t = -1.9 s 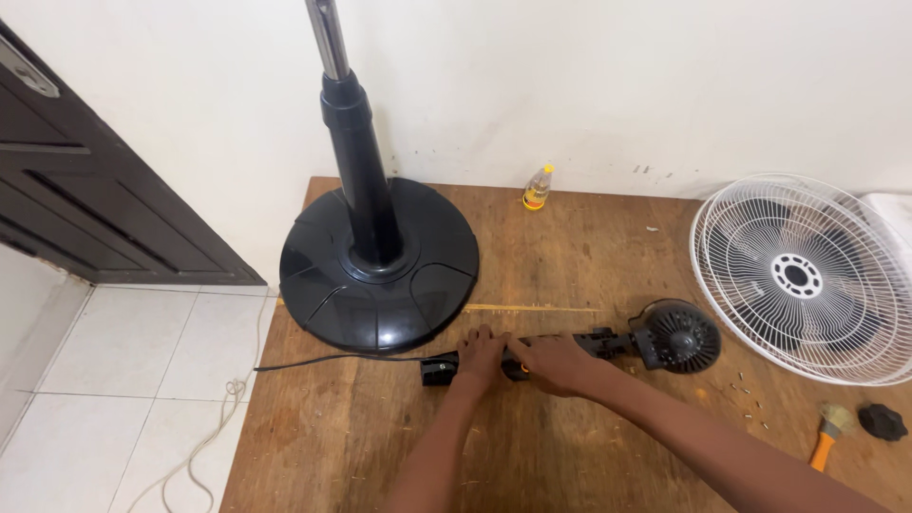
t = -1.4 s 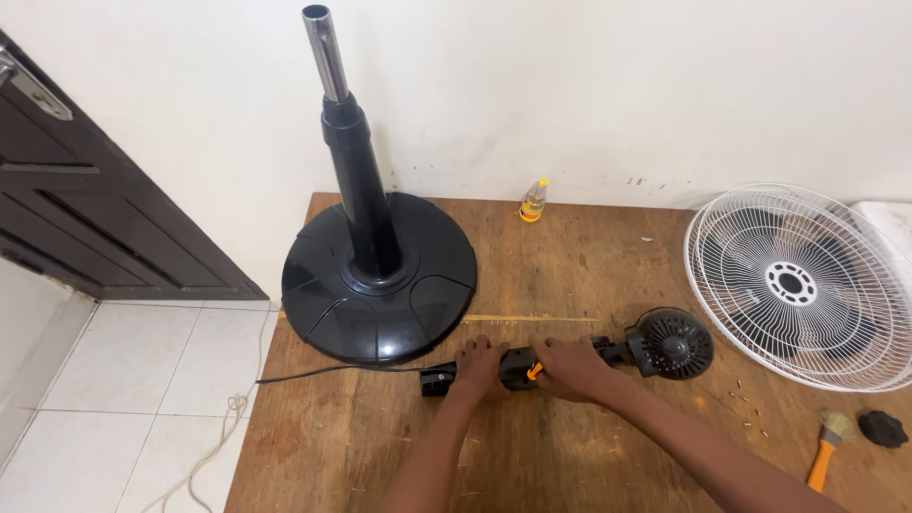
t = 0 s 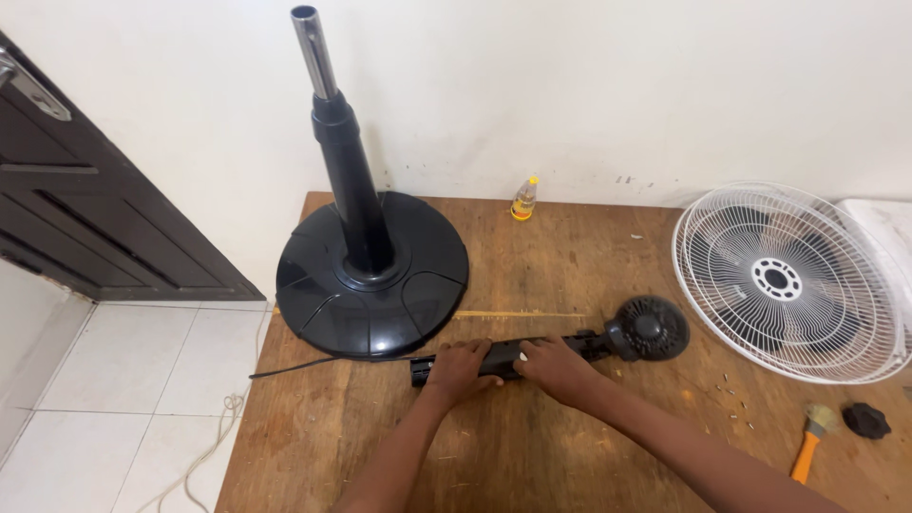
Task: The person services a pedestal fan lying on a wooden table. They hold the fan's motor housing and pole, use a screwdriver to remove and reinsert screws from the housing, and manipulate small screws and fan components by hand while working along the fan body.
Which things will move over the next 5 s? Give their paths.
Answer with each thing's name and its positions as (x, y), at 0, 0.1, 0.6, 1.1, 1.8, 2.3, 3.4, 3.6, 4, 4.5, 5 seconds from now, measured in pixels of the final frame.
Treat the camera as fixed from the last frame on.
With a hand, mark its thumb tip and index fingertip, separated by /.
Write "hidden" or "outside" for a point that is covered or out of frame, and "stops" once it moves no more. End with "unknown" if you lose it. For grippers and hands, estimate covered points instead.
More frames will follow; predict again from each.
black fan motor and neck housing: (581, 348) (579, 349) (583, 349) (581, 348) (583, 349) (578, 350) (579, 351) (577, 352) (557, 354) (536, 358) (536, 362)
orange-handled screwdriver: hidden hidden hidden hidden (520, 374) hidden hidden hidden (607, 351) (681, 431) (656, 417)
left hand: (503, 384)/(488, 338) (503, 384)/(486, 340) (504, 391)/(488, 343) (502, 391)/(488, 344) (503, 392)/(489, 345) (502, 391)/(488, 344) (502, 394)/(486, 346) (501, 394)/(487, 347) (488, 396)/(478, 348) (468, 400)/(459, 365) (470, 402)/(459, 368)
right hand: (536, 373)/(525, 368) (526, 372)/(522, 368) (525, 366)/(535, 355) (521, 362)/(533, 357) (522, 368)/(522, 352) (514, 369)/(519, 364) (516, 373)/(518, 369) (514, 368)/(527, 365) (605, 365)/(598, 349) (660, 431)/(664, 434) (641, 418)/(647, 417)

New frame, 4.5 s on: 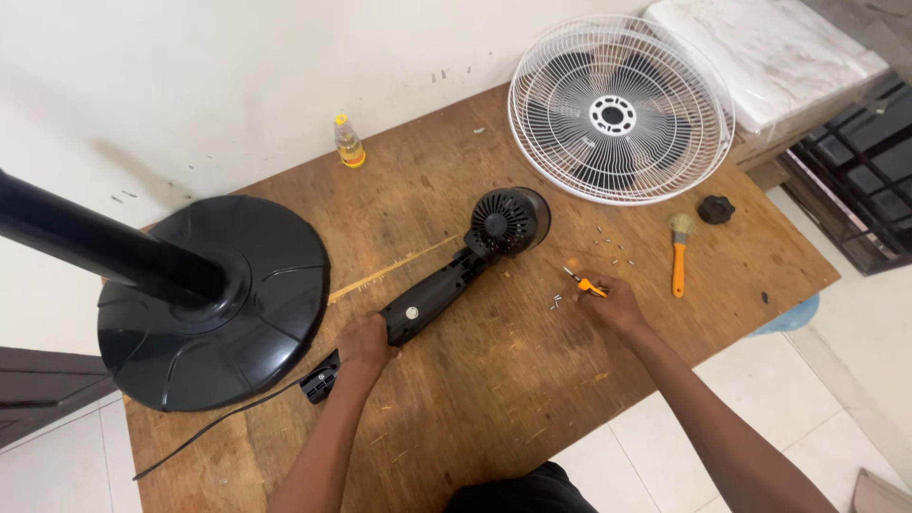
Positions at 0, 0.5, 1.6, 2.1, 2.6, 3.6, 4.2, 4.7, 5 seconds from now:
black fan motor and neck housing: (445, 284) (446, 288) (464, 269) (463, 270) (458, 273) (466, 271) (473, 272) stops
orange-handled screwdriver: (587, 285) (564, 283) (408, 283) (404, 298) (367, 327) (378, 327) (387, 328) (393, 329) (399, 324)
left hand: (399, 355)/(375, 327) (400, 356)/(377, 330) (411, 346)/(362, 305) (404, 366)/(351, 348) (400, 362)/(351, 345) (401, 362)/(356, 343) (412, 357)/(368, 342) (414, 360)/(380, 339) (415, 359)/(380, 336)
right hand: (570, 294)/(576, 294) (552, 291)/(558, 287) (394, 292)/(407, 287) (395, 307)/(403, 299) (368, 333)/(363, 324) (378, 326)/(375, 321) (387, 328)/(386, 322) (394, 329)/(395, 321) (397, 324)/(402, 317)

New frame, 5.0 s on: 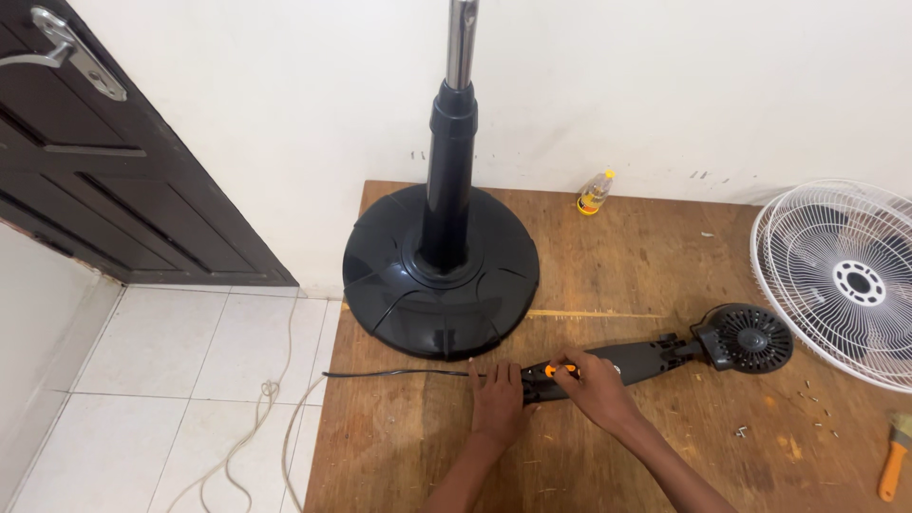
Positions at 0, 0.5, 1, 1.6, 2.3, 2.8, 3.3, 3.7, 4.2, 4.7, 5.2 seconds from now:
black fan motor and neck housing: (637, 361) (637, 359) (639, 356) (639, 356) (640, 359) (639, 363) (638, 363) (636, 354) (624, 329) (631, 328) (637, 329)
orange-handled screwdriver: (554, 370) (546, 371) (549, 355) (540, 366) (538, 368) (536, 369) (535, 367) (532, 355) (525, 342) (533, 339) (538, 342)
left hand: (536, 407)/(515, 369) (532, 405)/(513, 368) (532, 402)/(512, 365) (530, 402)/(512, 364) (529, 404)/(511, 368) (527, 407)/(509, 368) (529, 403)/(508, 368) (529, 390)/(507, 356) (531, 374)/(505, 345) (535, 375)/(508, 345) (537, 380)/(511, 350)
right hand: (556, 370)/(557, 365) (550, 370)/(548, 365) (557, 349)/(553, 350) (540, 367)/(541, 365) (548, 375)/(552, 362) (547, 377)/(549, 365) (537, 370)/(548, 359) (540, 354)/(540, 338) (535, 342)/(530, 323) (541, 342)/(539, 319) (541, 331)/(560, 337)

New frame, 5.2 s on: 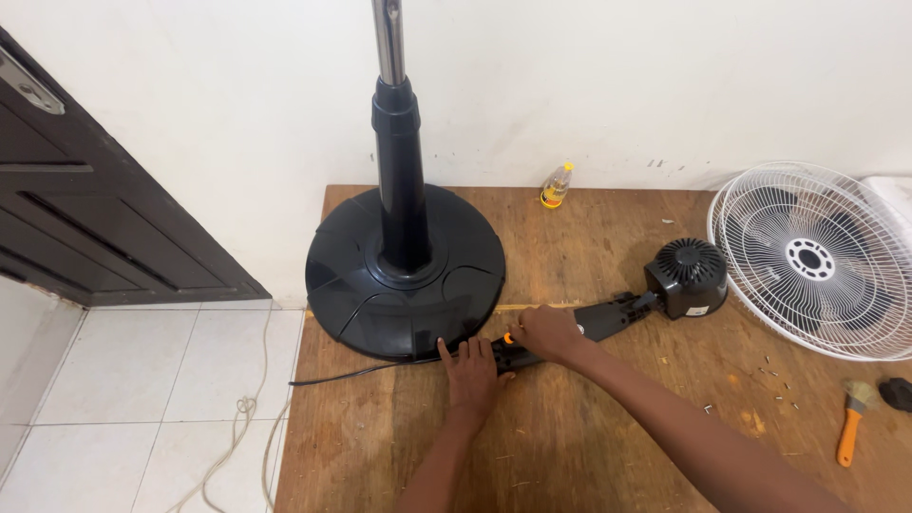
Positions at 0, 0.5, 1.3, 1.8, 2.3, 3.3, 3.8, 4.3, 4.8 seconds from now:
black fan motor and neck housing: (604, 319) (607, 329) stops
orange-handled screwdriver: (509, 338) (523, 345) (514, 360) (512, 356) stops
right hand: (511, 326)/(531, 332) (530, 349)/(528, 345) (520, 370)/(521, 364) (522, 363)/(516, 355) (530, 368)/(518, 352) (508, 362)/(522, 354) (509, 352)/(524, 349) (510, 354)/(523, 348) (515, 367)/(517, 352)

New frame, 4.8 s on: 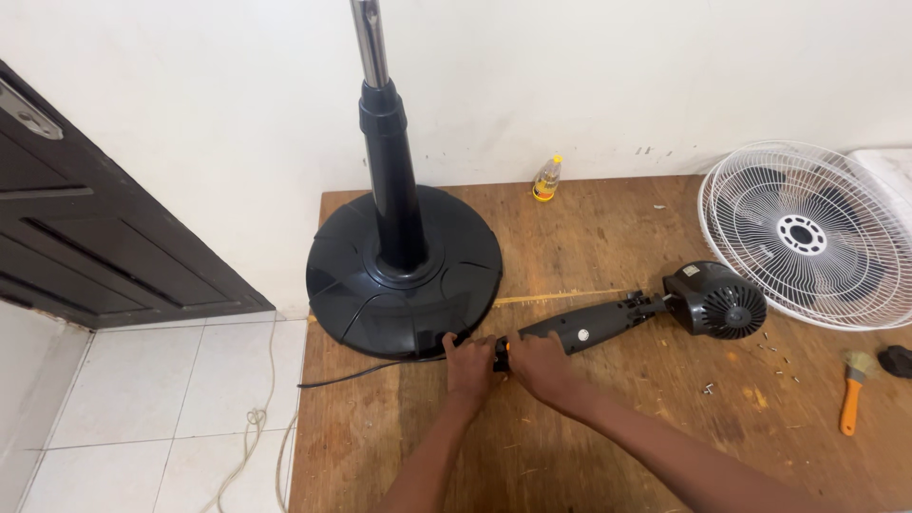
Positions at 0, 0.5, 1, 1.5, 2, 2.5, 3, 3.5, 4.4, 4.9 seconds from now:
orange-handled screwdriver: (509, 346) (510, 345) (512, 345) (513, 344) (516, 350) (517, 355) (517, 361) (514, 353) (686, 334) (708, 334)
left hand: (502, 376)/(491, 348) (502, 378)/(490, 347) (501, 371)/(491, 348) (502, 372)/(491, 350) (492, 366)/(493, 349) (500, 376)/(495, 349) (500, 374)/(495, 349) (501, 372)/(495, 346) (498, 370)/(473, 329) (474, 363)/(442, 335)
right hand: (514, 362)/(515, 347) (522, 358)/(517, 347) (518, 360)/(518, 344) (513, 345)/(523, 341) (516, 354)/(523, 346) (532, 371)/(523, 353) (518, 373)/(529, 360) (514, 358)/(522, 355) (674, 330)/(668, 333) (702, 330)/(696, 328)

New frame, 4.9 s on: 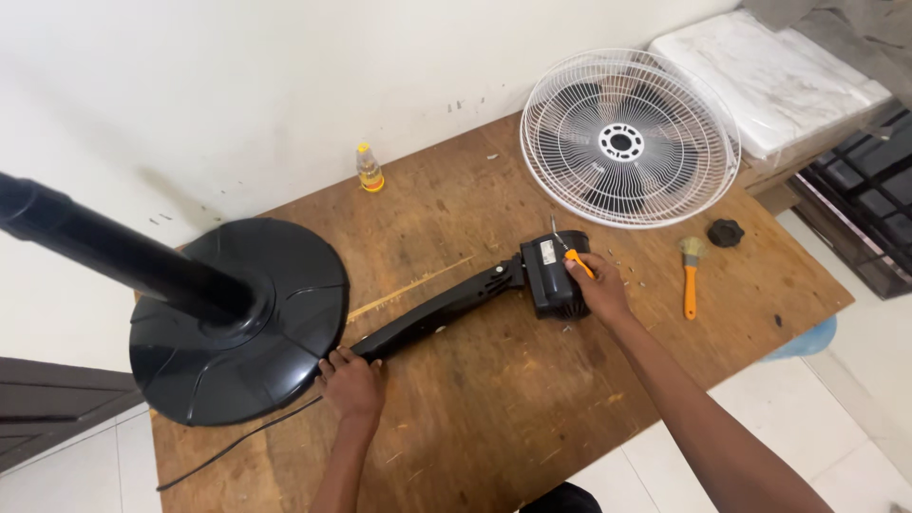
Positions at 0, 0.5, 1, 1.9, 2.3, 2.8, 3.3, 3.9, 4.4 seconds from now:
black fan motor and neck housing: (470, 294) (447, 263) (430, 273) (430, 273) (441, 265) (459, 265) stops
orange-handled screwdriver: (574, 258) (522, 220) (577, 303) (516, 256) (439, 306) (396, 331) (408, 325) (429, 356) (434, 361)
small silver screw: hidden hidden hidden (488, 275) (459, 298) (427, 325) (397, 349) (407, 344) (405, 350)
left hand: (379, 363)/(338, 348) (415, 335)/(398, 304) (526, 345)/(532, 339) (489, 277)/(483, 275) (367, 362)/(349, 340) (377, 363)/(364, 340) (395, 363)/(380, 340) (403, 351)/(386, 340) (397, 352)/(385, 341)
right hand: (566, 257)/(565, 255) (516, 223)/(515, 223) (576, 313)/(572, 312) (496, 272)/(495, 277) (434, 325)/(440, 329) (390, 344)/(392, 348) (403, 338)/(402, 341) (434, 365)/(437, 357) (434, 368)/(440, 359)

